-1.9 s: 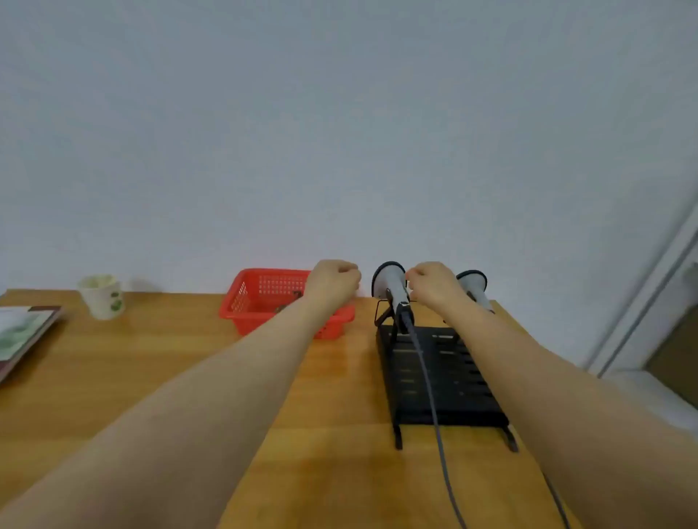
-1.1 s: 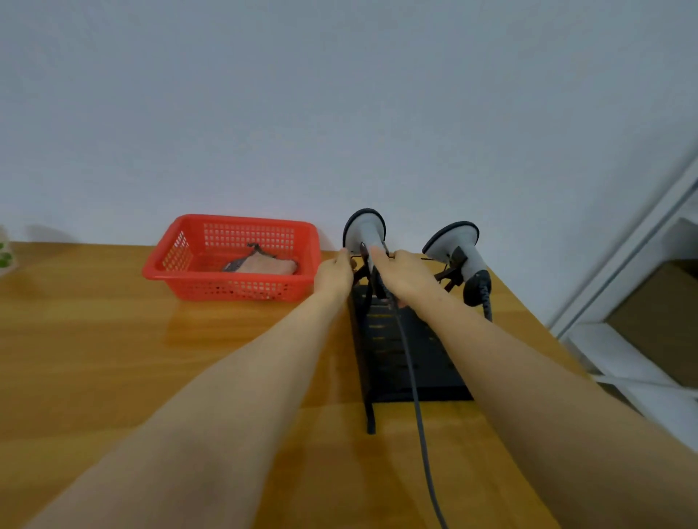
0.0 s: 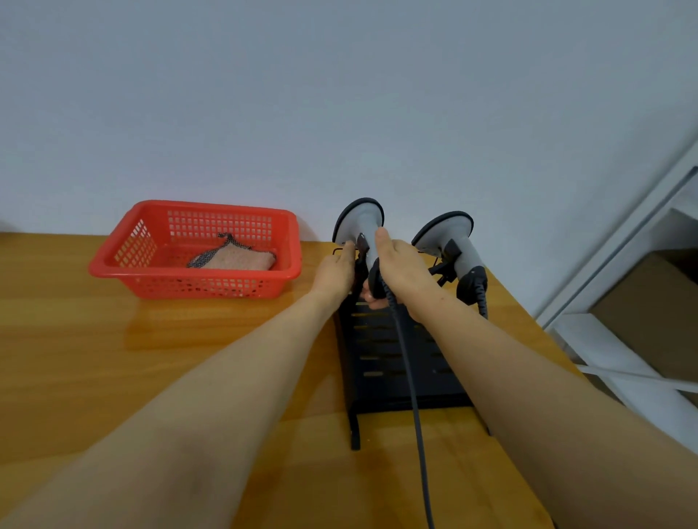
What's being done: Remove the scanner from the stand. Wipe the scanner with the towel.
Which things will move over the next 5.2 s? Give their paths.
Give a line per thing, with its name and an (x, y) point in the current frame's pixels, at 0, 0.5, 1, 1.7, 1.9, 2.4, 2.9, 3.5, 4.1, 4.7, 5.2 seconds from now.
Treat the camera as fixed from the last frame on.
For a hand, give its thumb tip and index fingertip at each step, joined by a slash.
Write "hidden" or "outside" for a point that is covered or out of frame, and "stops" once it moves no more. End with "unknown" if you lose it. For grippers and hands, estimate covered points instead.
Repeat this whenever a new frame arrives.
gray and black barcode scanner: (369, 232) (367, 231) (368, 233) (398, 212) (405, 209) (365, 221) (305, 271) (270, 318) (275, 349) (275, 391) (277, 395)
left hand: (350, 239)/(364, 271) (351, 242)/(362, 265) (348, 245)/(360, 262) (346, 249)/(365, 273) (340, 233)/(354, 268) (287, 172)/(307, 216) (226, 214)/(253, 235) (179, 257)/(230, 264) (41, 234)/(197, 259) (45, 242)/(194, 272) (55, 237)/(201, 269)
right hand: (377, 222)/(365, 257) (383, 215)/(371, 264) (379, 210)/(382, 255) (427, 191)/(399, 238) (438, 193)/(402, 236) (416, 202)/(364, 261) (355, 251)/(290, 336) (242, 380)/(232, 345) (225, 393)/(230, 371) (218, 447)/(238, 417) (218, 450)/(239, 424)

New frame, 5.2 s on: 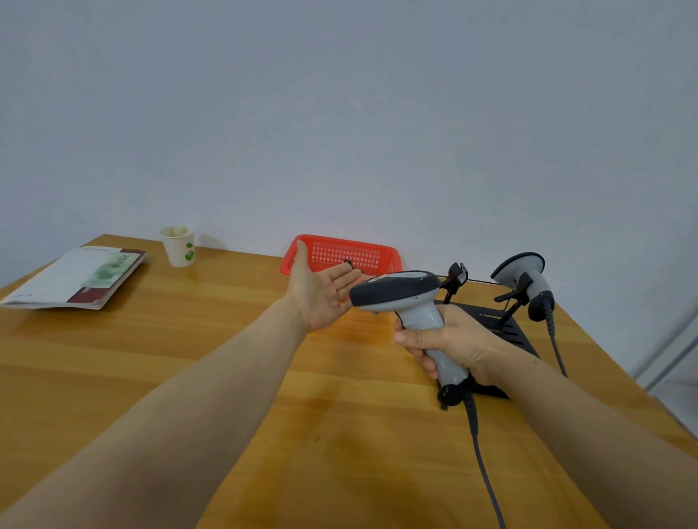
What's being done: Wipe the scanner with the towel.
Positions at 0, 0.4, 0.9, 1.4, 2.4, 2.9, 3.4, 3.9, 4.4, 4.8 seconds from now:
gray and black barcode scanner: (419, 316) (421, 318) (425, 318) (424, 319) (423, 304) (388, 290) (350, 289) (324, 255) (332, 259) (329, 260)
pink towel with dark trim: (350, 264) (350, 264) (350, 264) (350, 264) (350, 264) (350, 264) (350, 264) (350, 264) (359, 278) (362, 269)
left hand: (305, 241)/(355, 270) (306, 238)/(357, 269) (311, 238)/(360, 268) (310, 238)/(361, 268) (327, 262)/(347, 281) (392, 281)/(388, 296) (361, 298)/(360, 298) (339, 262)/(333, 262) (345, 267)/(341, 265) (344, 266)/(341, 269)
right hand: (389, 339)/(395, 333) (391, 339)/(405, 339) (395, 339)/(407, 341) (396, 338)/(416, 348) (399, 287)/(398, 309) (421, 242)/(373, 286) (405, 227)/(389, 264) (369, 263)/(366, 263) (362, 278)/(364, 277) (359, 252)/(364, 256)

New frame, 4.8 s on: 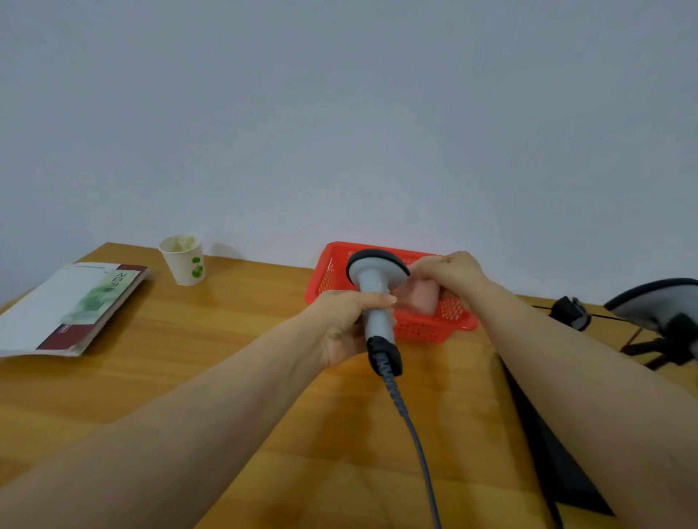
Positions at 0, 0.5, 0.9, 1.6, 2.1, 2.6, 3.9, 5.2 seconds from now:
gray and black barcode scanner: (375, 294) (413, 323) (463, 354) (459, 349) (458, 362) (458, 374) (480, 398) (453, 378)
pink towel with dark trim: (418, 294) (514, 321) (596, 451) outside outside outside outside outside
left hand: (399, 307)/(392, 306) (403, 325)/(417, 327) (475, 375)/(446, 343) (429, 322)/(465, 347) (442, 327)/(466, 349) (449, 335)/(475, 357) (478, 359)/(491, 384) (453, 348)/(494, 390)
right hand: (415, 273)/(420, 276) (510, 285)/(512, 265) (505, 354)/(500, 354) (520, 448)/(518, 445) (530, 469)/(547, 504) (548, 431)/(550, 417) (511, 380)/(493, 364) (508, 480)/(488, 481)

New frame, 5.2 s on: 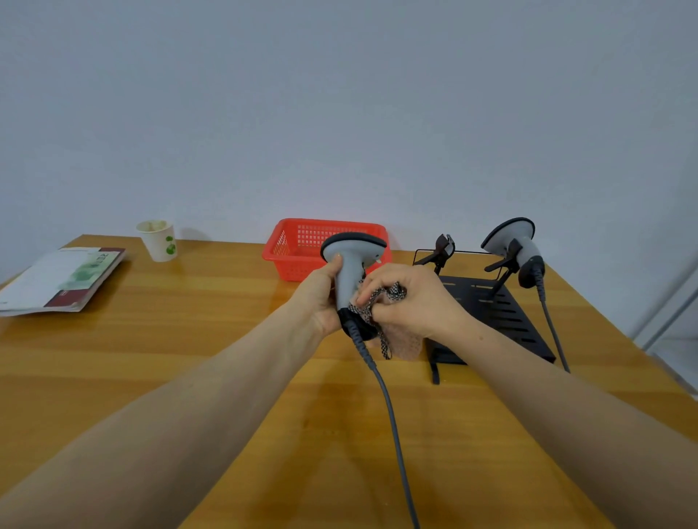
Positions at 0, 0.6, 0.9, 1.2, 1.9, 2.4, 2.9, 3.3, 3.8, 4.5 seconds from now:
gray and black barcode scanner: (350, 272) (359, 269) (359, 272) (356, 273) (370, 281) (373, 279) (361, 277) (356, 278) (353, 270) (367, 288)
pink towel with dark trim: (398, 327) (403, 332) (397, 302) (403, 318) (399, 306) (403, 307) (391, 342) (392, 358) (407, 377) (402, 312)
left hand: (349, 254)/(373, 275) (358, 250)/(382, 273) (361, 254)/(378, 276) (353, 255)/(372, 276) (376, 275)/(379, 287) (374, 272)/(380, 283) (359, 271)/(366, 285) (354, 272)/(356, 292) (350, 270)/(355, 283) (366, 279)/(373, 287)
right hand: (373, 311)/(356, 303) (382, 304)/(367, 298) (387, 270)/(373, 260) (389, 283)/(375, 276) (386, 276)/(392, 278) (391, 274)/(398, 275) (368, 301)/(373, 295) (374, 331)/(371, 317) (401, 362)/(397, 346) (388, 278)/(378, 265)

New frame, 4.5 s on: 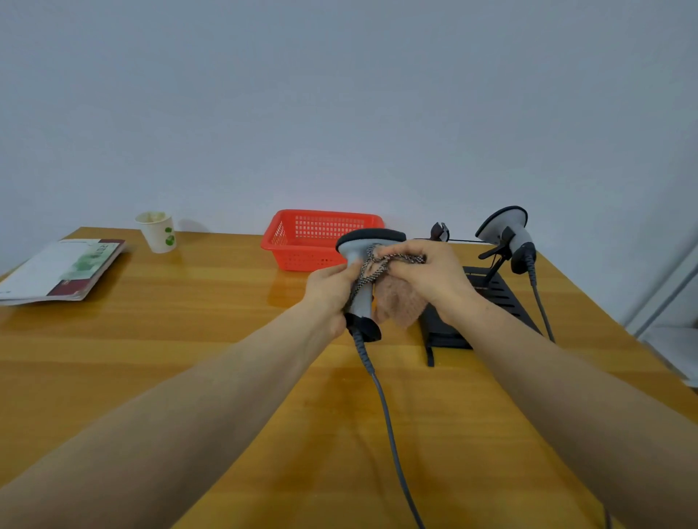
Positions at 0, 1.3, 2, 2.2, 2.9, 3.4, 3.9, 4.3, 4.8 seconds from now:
gray and black barcode scanner: (363, 273) (367, 267) (389, 267) (392, 263) (398, 280) (403, 278) (408, 278) (416, 266) (415, 266)
pink towel with dark trim: (397, 294) (405, 313) (403, 328) (376, 319) (371, 339) (345, 315) (367, 247) (376, 328) (393, 331)
left hand: (362, 264)/(369, 272) (364, 262)/(370, 270) (392, 260)/(387, 258) (385, 263)/(393, 275) (364, 308)/(372, 296) (332, 270)/(338, 273) (393, 255)/(400, 240) (375, 279)/(389, 269) (407, 287)/(417, 276)
right hand: (383, 263)/(374, 250) (391, 284)/(387, 278) (368, 312)/(372, 283) (382, 307)/(383, 284) (404, 313)/(389, 295) (405, 296)/(402, 288) (416, 253)/(392, 285) (433, 243)/(411, 280) (421, 246)/(410, 276)

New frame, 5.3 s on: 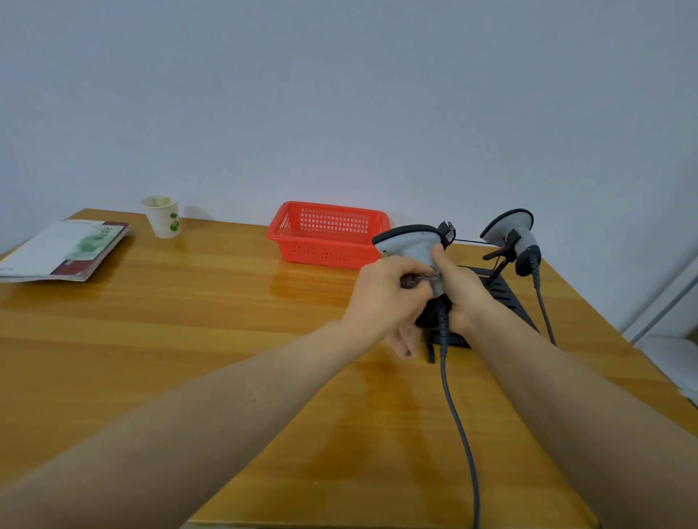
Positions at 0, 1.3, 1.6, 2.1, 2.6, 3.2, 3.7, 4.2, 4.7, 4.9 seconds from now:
gray and black barcode scanner: (424, 260) (422, 259) (426, 261) (423, 262) (410, 260) (409, 260) (409, 261) (410, 253) (421, 245) (418, 245)
pink towel with dark trim: (404, 334) (353, 295) (370, 322) (400, 350) (368, 326) (370, 323) (367, 324) (375, 334) (391, 342) (390, 345)
left hand: (421, 279)/(431, 267) (388, 213)/(384, 223) (384, 255)/(380, 270) (428, 300)/(435, 296) (378, 251)/(380, 250) (372, 248)/(378, 238) (366, 252)/(375, 249) (385, 265)/(396, 268) (412, 286)/(420, 280) (411, 293)/(421, 296)
right hand: (432, 244)/(412, 271) (429, 240)/(413, 268) (433, 242)/(414, 266) (434, 244)/(407, 267) (426, 244)/(400, 270) (423, 246)/(397, 272) (424, 253)/(398, 276) (412, 241)/(402, 263) (426, 233)/(415, 255) (423, 235)/(414, 257)

